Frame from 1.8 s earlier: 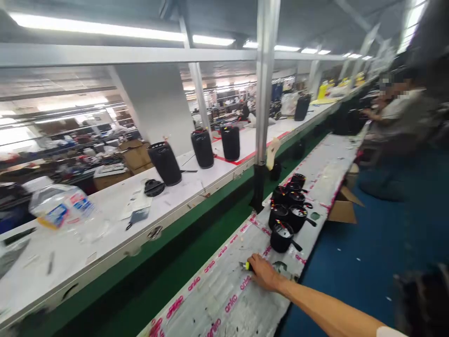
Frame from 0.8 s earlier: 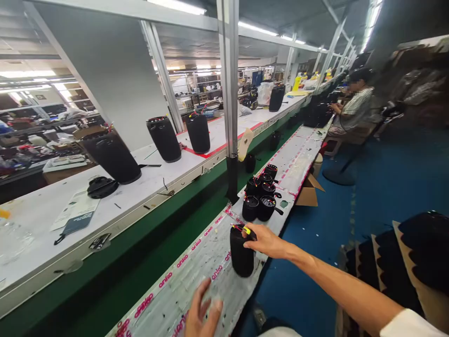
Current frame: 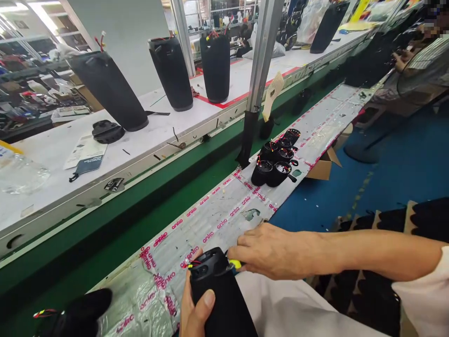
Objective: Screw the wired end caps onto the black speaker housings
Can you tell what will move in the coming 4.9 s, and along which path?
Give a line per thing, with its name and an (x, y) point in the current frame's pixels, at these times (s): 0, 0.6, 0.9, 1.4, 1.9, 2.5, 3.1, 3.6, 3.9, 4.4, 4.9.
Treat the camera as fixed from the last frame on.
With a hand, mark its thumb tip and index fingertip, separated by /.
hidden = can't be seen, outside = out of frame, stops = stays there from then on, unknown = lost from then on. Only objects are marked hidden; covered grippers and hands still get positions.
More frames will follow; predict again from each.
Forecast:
yellow and black utility knife: (236, 265) (238, 268) (241, 267) (240, 266) (240, 266) (244, 271) (240, 268) (239, 272) (238, 273) (234, 267) (234, 272)
black cylindrical speaker housing: (222, 301) (227, 310) (230, 310) (229, 308) (233, 309) (234, 313) (236, 313) (235, 319) stops
left hand: (206, 282)/(198, 253) (217, 291)/(199, 261) (220, 290)/(203, 260) (223, 286)/(201, 263) (223, 286)/(202, 261) (228, 287)/(204, 264) (228, 285)/(205, 261) (227, 287)/(203, 266) (227, 288)/(200, 267) (217, 282)/(199, 265) (221, 283)/(199, 266)
right hand: (239, 261)/(236, 258) (239, 266)/(245, 260) (241, 270)/(249, 259) (241, 272)/(247, 260) (238, 277)/(245, 260) (242, 279)/(249, 262) (239, 280)/(244, 263) (238, 282)/(243, 264) (237, 282)/(243, 265) (232, 277)/(238, 262) (233, 282)/(239, 264)

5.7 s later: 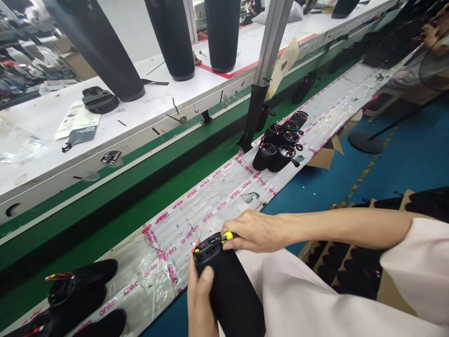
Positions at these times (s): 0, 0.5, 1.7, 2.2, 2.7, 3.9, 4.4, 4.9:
yellow and black utility knife: (228, 236) (230, 245) (231, 229) (229, 241) (230, 244) (233, 246) (232, 250) (231, 251)
left hand: (206, 259)/(199, 242) (215, 256)/(214, 238) (206, 259)/(202, 241) (217, 258)/(212, 237) (217, 258)/(207, 239) (219, 258)/(202, 243) (219, 261)/(202, 245) unknown
right hand: (224, 252)/(227, 242) (229, 254)/(235, 240) (225, 242)/(230, 235) (226, 251)/(232, 237) (230, 251)/(235, 237) (233, 253)/(238, 240) (231, 258)/(236, 243) (231, 256)/(234, 242)

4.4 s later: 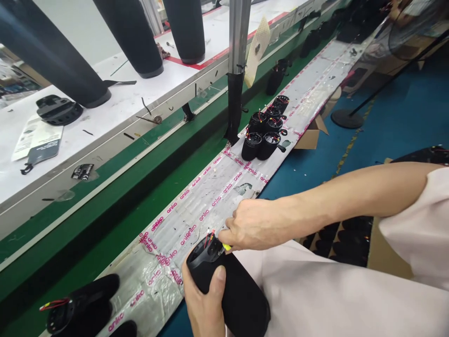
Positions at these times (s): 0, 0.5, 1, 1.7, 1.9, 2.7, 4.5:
yellow and black utility knife: (227, 246) (225, 247) (225, 243) (226, 243) (224, 233) (219, 253) (252, 144)
black cylindrical speaker housing: (229, 286) (230, 286) (231, 286) (229, 288) (223, 284) (217, 286) (163, 220)
black cylindrical speaker housing: (251, 147) (251, 147) (251, 147) (251, 147) (251, 147) (251, 147) (242, 159)
right hand: (226, 255)/(230, 239) (225, 253)/(228, 238) (224, 256)/(229, 240) (225, 249)/(229, 237) (220, 248)/(223, 238) (223, 262)/(228, 253) (242, 153)/(244, 150)

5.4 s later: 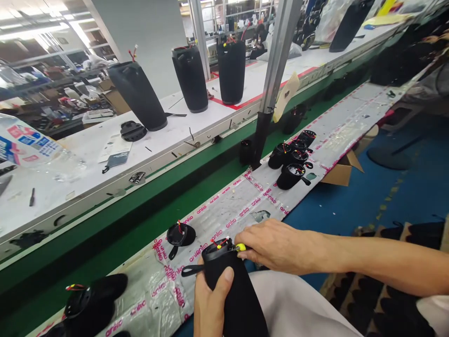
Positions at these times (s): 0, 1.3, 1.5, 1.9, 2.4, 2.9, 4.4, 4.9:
yellow and black utility knife: (241, 247) (241, 260) (242, 265) (241, 268) (240, 269) (239, 255) (248, 264) (247, 265)
black cylindrical speaker housing: (234, 292) (241, 311) (240, 314) (237, 317) (239, 318) (245, 315) (239, 302) hidden
left hand: (226, 262)/(214, 247) (228, 273)/(215, 255) (229, 274)/(214, 256) (230, 276)/(212, 260) (225, 277)/(211, 262) (232, 290)/(223, 262) (217, 280)/(224, 260) unknown
right hand: (242, 256)/(245, 251) (238, 275)/(245, 266) (240, 275)/(248, 266) (240, 275)/(247, 265) (236, 274)/(241, 265) (234, 269)/(226, 254) (245, 270)/(252, 260) (245, 273)/(253, 263)

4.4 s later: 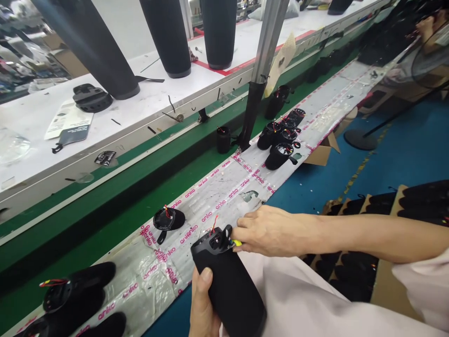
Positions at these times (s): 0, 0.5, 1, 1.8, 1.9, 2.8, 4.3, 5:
right hand: (234, 250)/(241, 239) (235, 252)/(243, 242) (236, 253)/(244, 245) (242, 247)/(246, 243) (242, 249)/(248, 244) (243, 248)/(248, 243) (247, 236)/(243, 238) (236, 245)/(240, 241)

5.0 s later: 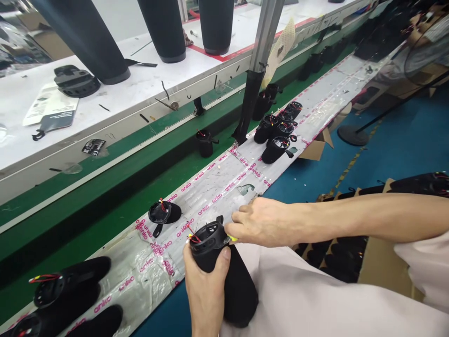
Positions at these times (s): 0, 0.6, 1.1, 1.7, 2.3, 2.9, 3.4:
black cylindrical speaker housing: (224, 274) (227, 276) (225, 275) (228, 274) (228, 273) (232, 278) (232, 280)
left hand: (221, 242)/(200, 234) (225, 242)/(201, 236) (222, 242)/(203, 233) (223, 241)/(201, 232) (228, 243)/(209, 230) (230, 243)/(210, 230) (228, 244)/(207, 234)
right hand: (232, 235)/(236, 231) (243, 231)/(241, 233) (233, 236)/(236, 231) (231, 239)/(239, 233) (231, 241)/(241, 234) (234, 242)/(240, 232) (243, 234)/(240, 234)

